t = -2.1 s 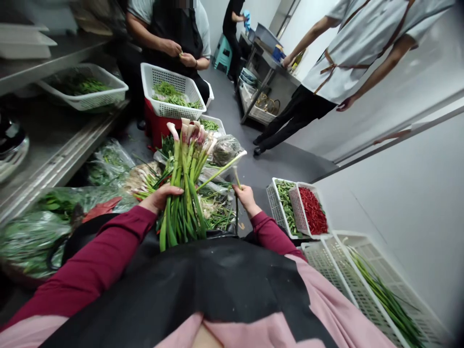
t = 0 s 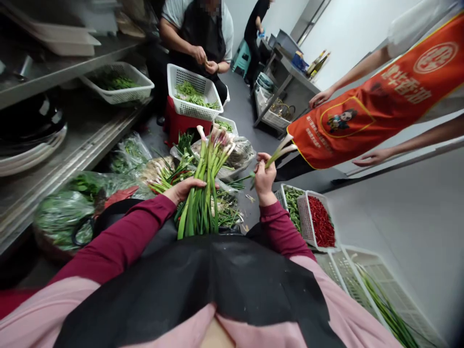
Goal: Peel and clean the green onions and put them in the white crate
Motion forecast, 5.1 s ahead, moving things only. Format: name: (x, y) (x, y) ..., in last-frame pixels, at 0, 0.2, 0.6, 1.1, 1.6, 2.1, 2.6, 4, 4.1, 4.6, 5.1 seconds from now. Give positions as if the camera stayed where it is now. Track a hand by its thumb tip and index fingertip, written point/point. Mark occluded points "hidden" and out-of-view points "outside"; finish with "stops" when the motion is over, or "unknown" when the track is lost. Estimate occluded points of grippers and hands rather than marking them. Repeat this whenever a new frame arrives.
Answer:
large bunch of green onions: (203, 181) (202, 182) (195, 178) (206, 182) (215, 191) (208, 187) (199, 183) (199, 179) (199, 180) (204, 183) (201, 182)
small bunch of peeled green onions: (266, 164) (227, 173) (242, 170) (248, 165) (247, 174) (290, 176) (259, 185) (259, 193) (259, 193) (232, 192) (276, 172)
left hand: (204, 185)/(216, 186) (207, 186)/(215, 184) (197, 181)/(212, 182) (203, 187)/(220, 186) (217, 192)/(226, 194) (206, 188)/(214, 189) (199, 186)/(211, 186) (197, 187)/(207, 185) (197, 187)/(208, 184) (204, 187)/(216, 186) (200, 187)/(208, 186)
right hand: (253, 160)/(251, 158) (220, 170)/(222, 171) (238, 162)/(240, 165) (245, 161)/(247, 165) (239, 175)/(242, 177) (288, 164)/(283, 170) (253, 180)/(251, 184) unknown

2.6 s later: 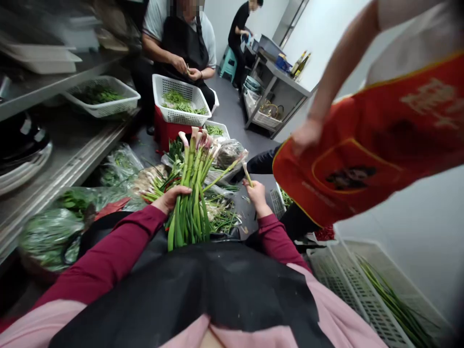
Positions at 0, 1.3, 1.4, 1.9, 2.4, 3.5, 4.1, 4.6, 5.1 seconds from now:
small bunch of peeled green onions: (251, 185) (252, 192) (252, 193) (223, 194) (266, 171) (228, 183) (226, 192) (261, 179) (269, 174)

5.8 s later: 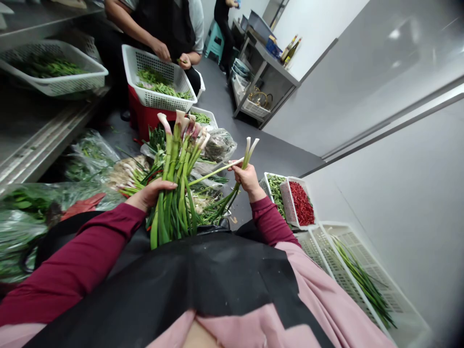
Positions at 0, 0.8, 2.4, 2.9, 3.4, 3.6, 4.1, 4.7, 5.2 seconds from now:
small bunch of peeled green onions: (241, 174) (231, 187) (245, 193) (240, 180) (230, 189) (225, 193) (214, 189) (216, 182) (210, 185)
left hand: (177, 186)/(181, 188) (172, 186)/(182, 186) (172, 181)/(187, 177) (177, 195)/(198, 189) (174, 185)/(195, 183) (177, 184)/(196, 185) (178, 186)/(195, 185) (182, 185)/(188, 181) (186, 185)/(190, 185)
right hand: (233, 166)/(230, 163) (218, 184)/(218, 174) (239, 181)/(243, 183) (235, 171)/(236, 169) unknown

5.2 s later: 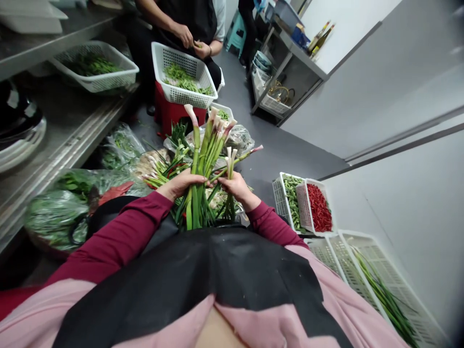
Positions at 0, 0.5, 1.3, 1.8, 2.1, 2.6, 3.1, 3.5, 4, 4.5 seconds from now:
large bunch of green onions: (200, 172) (190, 174) (192, 174) (198, 174) (190, 169) (181, 165) (189, 168) stops
small bunch of peeled green onions: (230, 182) (232, 180) (235, 179) (233, 172) (260, 169) (252, 187) (245, 179) (246, 177) (245, 179) (246, 175)
left hand: (207, 180)/(210, 180) (198, 179)/(199, 178) (199, 181)/(201, 179) (206, 181)/(207, 180) (196, 181)/(199, 179) (188, 175)/(192, 171) (195, 183)/(200, 179) stops

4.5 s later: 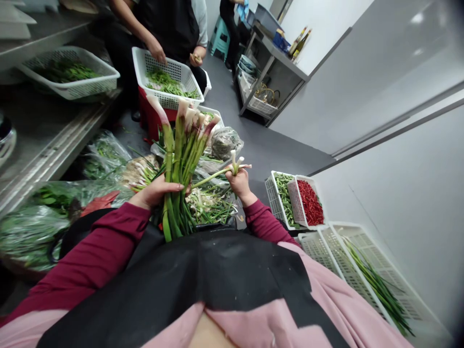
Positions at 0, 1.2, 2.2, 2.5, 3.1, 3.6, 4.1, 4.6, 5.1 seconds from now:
large bunch of green onions: (178, 174) (175, 172) (173, 172) (183, 176) (186, 180) (187, 181) (184, 180) stops
small bunch of peeled green onions: (235, 175) (250, 175) (245, 190) (224, 183) (210, 183) (217, 182) (239, 172) (238, 177) (220, 173)
left hand: (182, 187)/(190, 182) (181, 181)/(183, 181) (180, 180)/(183, 178) (189, 182)/(194, 182) (195, 184)/(199, 180) (192, 186)/(200, 183) (190, 189)/(198, 186) (185, 185)/(194, 182) (189, 187)/(198, 183)
right hand: (229, 172)/(225, 170) (240, 170)/(239, 171) (236, 180)/(238, 176) (220, 168)/(214, 166) (197, 176)/(201, 178) (205, 171)/(209, 175) (235, 161)/(234, 164) (227, 175)/(230, 177) (213, 174)/(214, 175)

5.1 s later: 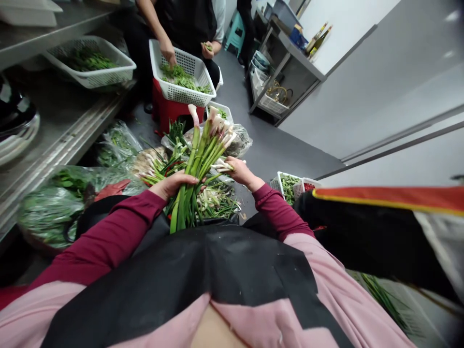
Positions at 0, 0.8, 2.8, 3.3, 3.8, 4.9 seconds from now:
small bunch of peeled green onions: (229, 169) (256, 181) (266, 162) (240, 167) (260, 178) (257, 185)
left hand: (198, 181)/(207, 178) (189, 183)/(199, 179) unknown
right hand: (222, 170)/(223, 171) (248, 171)/(249, 168) (253, 156)/(250, 153) (237, 173)/(239, 170) (261, 162)/(258, 160) (251, 170)/(251, 171)

